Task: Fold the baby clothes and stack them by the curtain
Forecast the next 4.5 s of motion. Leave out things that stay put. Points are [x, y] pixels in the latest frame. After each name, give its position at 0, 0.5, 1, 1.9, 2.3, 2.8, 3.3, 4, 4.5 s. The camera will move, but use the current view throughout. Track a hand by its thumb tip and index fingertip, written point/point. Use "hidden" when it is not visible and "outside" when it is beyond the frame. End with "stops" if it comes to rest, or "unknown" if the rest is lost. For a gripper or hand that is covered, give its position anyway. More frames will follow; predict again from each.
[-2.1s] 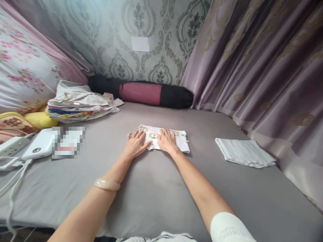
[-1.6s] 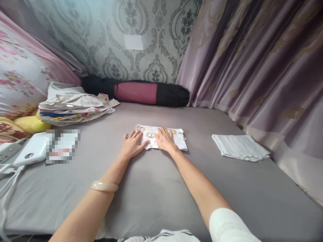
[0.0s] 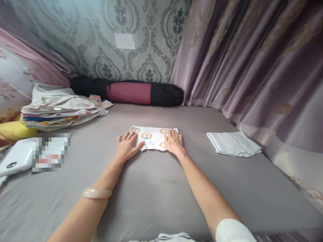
left hand: [143, 142]/[140, 135] [143, 142]/[140, 135] [143, 141]/[140, 135] [149, 146]/[152, 139] [149, 147]/[152, 139] [140, 137]/[140, 133] [132, 136]/[129, 138] [136, 133]/[133, 135] [137, 132]/[133, 133]
right hand: [166, 136]/[169, 130] [171, 133]/[174, 128] [170, 134]/[174, 130] [154, 142]/[154, 134] [154, 142]/[153, 135] [180, 133]/[177, 135] [178, 137]/[179, 141] [176, 135]/[177, 136] [176, 136]/[179, 137]

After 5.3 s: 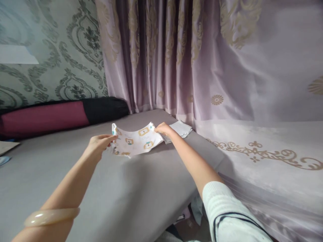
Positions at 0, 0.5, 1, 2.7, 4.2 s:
white lion-print baby garment: [136, 142] [163, 131] [171, 129] [172, 133] [169, 131]
left hand: [118, 136]/[115, 138] [152, 129]/[149, 131] [163, 128]/[160, 130] [165, 139]/[164, 137] [125, 152]/[125, 151]
right hand: [155, 132]/[156, 132] [174, 120]/[176, 122] [184, 119]/[184, 117] [182, 126]/[182, 124] [167, 129]/[170, 126]

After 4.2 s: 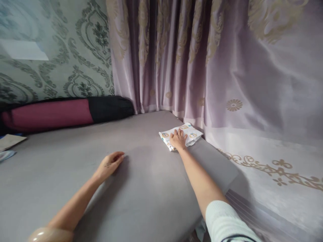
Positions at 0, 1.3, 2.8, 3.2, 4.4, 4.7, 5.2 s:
left hand: [125, 157]/[125, 155] [80, 168]/[80, 166] outside outside unknown

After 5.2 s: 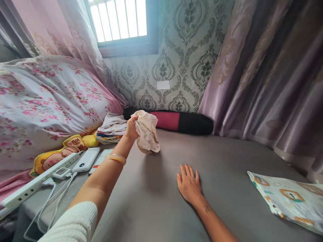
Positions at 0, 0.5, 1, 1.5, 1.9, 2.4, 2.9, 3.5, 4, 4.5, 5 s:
cream patterned long-sleeve baby shirt: [146, 131] [175, 151] [176, 162] [178, 165] [176, 167] [181, 166] [182, 166] [177, 148] [181, 132] [183, 139] [178, 162]
left hand: [140, 117]/[142, 116] [166, 126]/[171, 127] [170, 145]/[175, 144] [169, 151]/[178, 150] [167, 156]/[172, 154] [166, 159]/[166, 159] [164, 153]/[164, 151] [163, 121]/[162, 122] [164, 110]/[163, 112] [164, 112]/[162, 111] unknown

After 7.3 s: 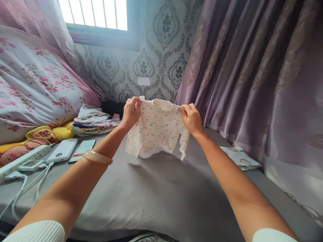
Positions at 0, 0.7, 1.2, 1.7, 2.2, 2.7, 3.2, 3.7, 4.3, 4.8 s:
cream patterned long-sleeve baby shirt: [159, 128] [152, 151] [154, 156] [155, 157] [155, 153] [155, 155] [157, 148] [155, 147] stops
left hand: [139, 102]/[141, 103] [133, 116]/[134, 116] [143, 131]/[144, 132] [146, 132]/[146, 133] [146, 130]/[146, 131] [149, 132]/[148, 133] [150, 144]/[151, 143] [167, 160]/[167, 161] [179, 173]/[174, 166] [174, 167]/[172, 171]
right hand: [180, 108]/[179, 108] [175, 118]/[174, 118] [169, 133]/[169, 133] [169, 135]/[168, 136] [167, 133]/[167, 135] [163, 134]/[164, 134] [175, 142]/[174, 141] [179, 157]/[183, 160] [194, 142]/[192, 142] [198, 142]/[196, 142]

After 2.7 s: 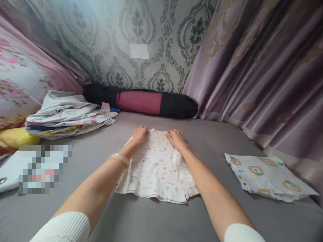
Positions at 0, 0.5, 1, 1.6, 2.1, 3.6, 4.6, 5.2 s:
left hand: [148, 132]/[147, 132] [148, 157]/[149, 153] [172, 192]/[172, 190] [192, 215]/[183, 198] [183, 200]/[180, 204] [179, 185]/[180, 187] [182, 195]/[185, 187] [189, 205]/[191, 189]
right hand: [167, 134]/[168, 133] [184, 152]/[182, 148] [191, 178]/[196, 182] [212, 151]/[209, 149] [216, 148]/[213, 146] [183, 160]/[180, 156] [191, 144]/[191, 145] [184, 143]/[181, 139]

